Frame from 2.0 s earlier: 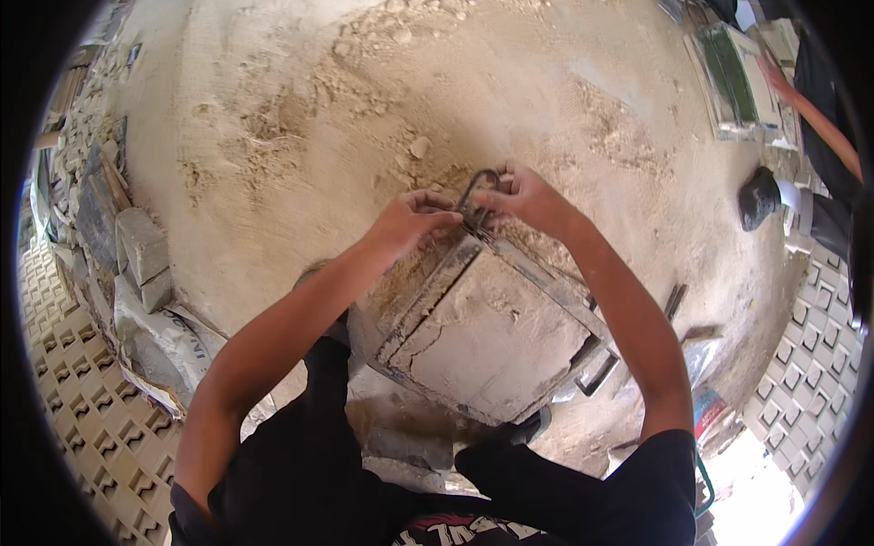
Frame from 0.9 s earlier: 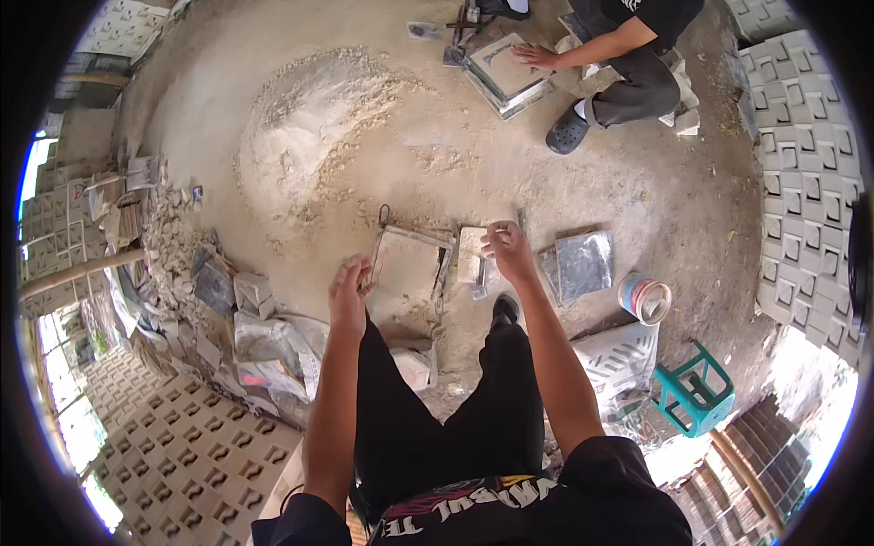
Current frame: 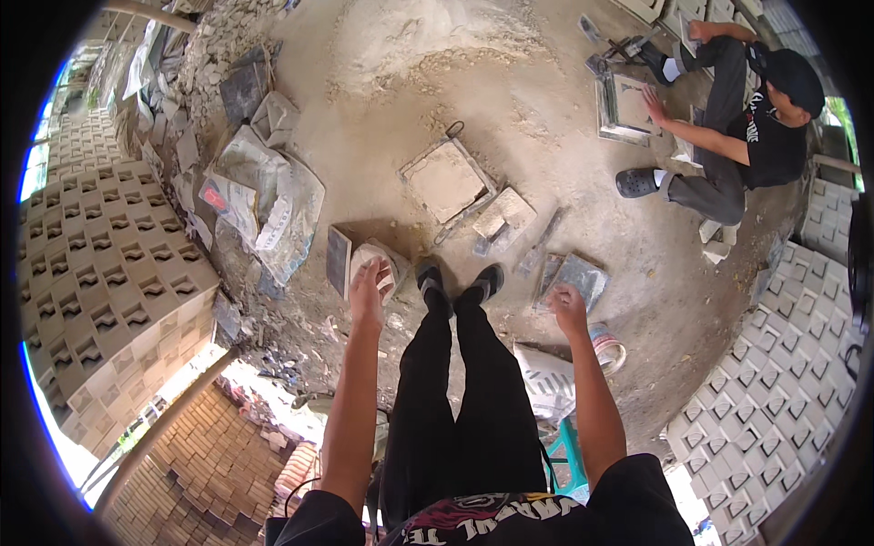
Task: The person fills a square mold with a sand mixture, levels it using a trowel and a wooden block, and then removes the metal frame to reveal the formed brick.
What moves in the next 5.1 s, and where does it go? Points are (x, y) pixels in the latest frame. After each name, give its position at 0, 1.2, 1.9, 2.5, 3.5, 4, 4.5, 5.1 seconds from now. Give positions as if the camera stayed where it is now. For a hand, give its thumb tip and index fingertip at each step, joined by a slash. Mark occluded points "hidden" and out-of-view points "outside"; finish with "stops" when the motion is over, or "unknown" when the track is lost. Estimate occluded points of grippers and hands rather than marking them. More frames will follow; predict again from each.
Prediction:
left hand: (375, 255)/(380, 252) (435, 221)/(423, 226) (454, 227)/(448, 229) (447, 221)/(452, 225) (399, 172)/(405, 168) (398, 173)/(406, 168) (401, 177)/(419, 168) (396, 167)/(408, 170)
right hand: (552, 287)/(553, 283) (481, 158)/(491, 167) (494, 153)/(494, 169) (496, 150)/(497, 169) (478, 148)/(477, 145) (473, 148)/(469, 149) (490, 154)/(483, 160) (485, 149)/(483, 150)

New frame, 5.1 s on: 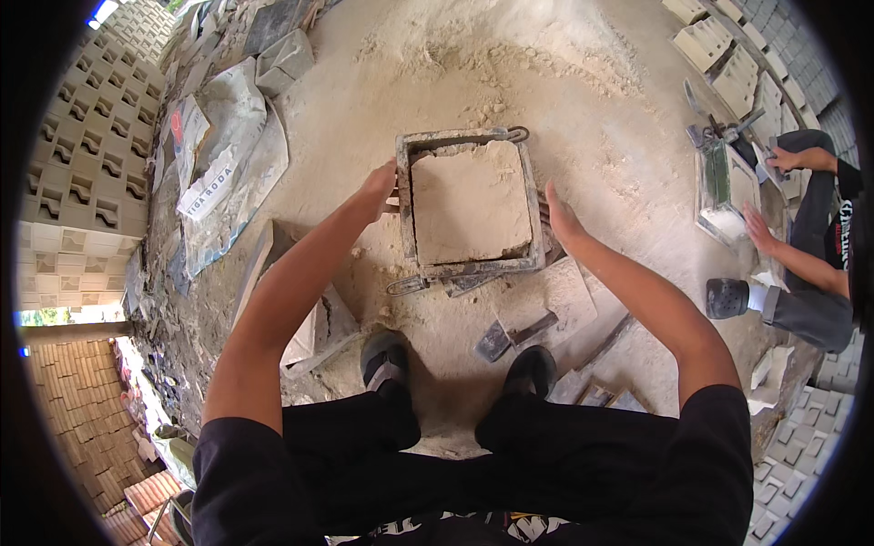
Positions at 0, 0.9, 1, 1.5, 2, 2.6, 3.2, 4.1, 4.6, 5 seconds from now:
L-shaped metal mold half with loop latch: (406, 145) (405, 141) (402, 139) (405, 130) stops
L-shaped metal mold half with loop latch: (535, 262) (554, 260) (556, 259) (563, 274) (555, 286) (536, 264) (530, 262) (540, 259) stops
square pressed sand brick: (470, 205) (470, 205) (470, 205) (473, 213) (478, 227) (469, 211) stops
left hand: (399, 157)/(416, 174) (398, 156)/(404, 166) (397, 155)/(401, 166) (394, 157)/(399, 169) (392, 158)/(396, 169) (381, 145)/(386, 155) (430, 279)/(414, 260) (399, 213)/(414, 217) (419, 144)/(423, 145) (407, 145)/(433, 159)
right hand: (552, 182)/(540, 194) (558, 205)/(556, 228) (561, 205)/(558, 226) (568, 220)/(567, 240) (550, 237)/(552, 244) (549, 205)/(532, 216) (555, 212)/(545, 232) (594, 173)/(586, 194) (580, 249)/(577, 259) (541, 268)/(524, 284)

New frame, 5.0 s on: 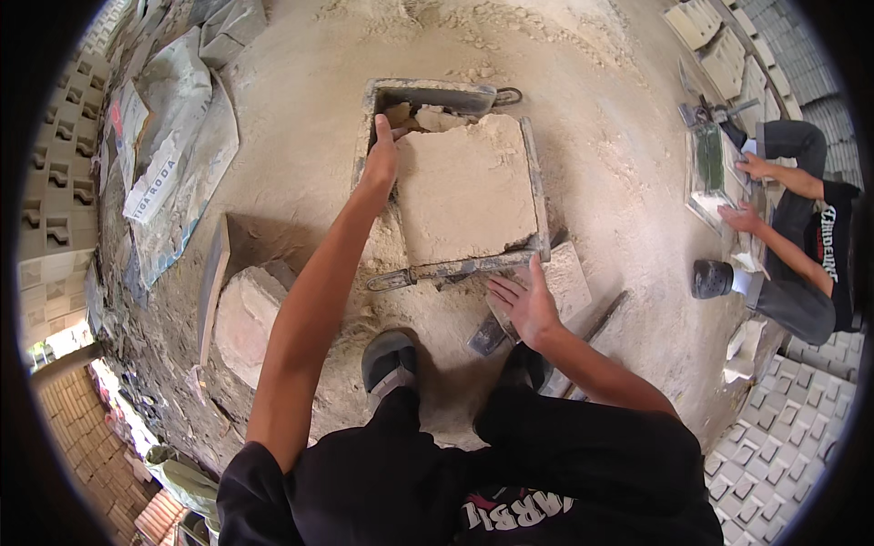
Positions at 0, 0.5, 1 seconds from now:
left hand: (377, 117)/(406, 132) (365, 117)/(399, 137) (358, 137)/(377, 146)
right hand: (538, 257)/(513, 269) (536, 241)/(492, 241) (552, 224)/(506, 225)

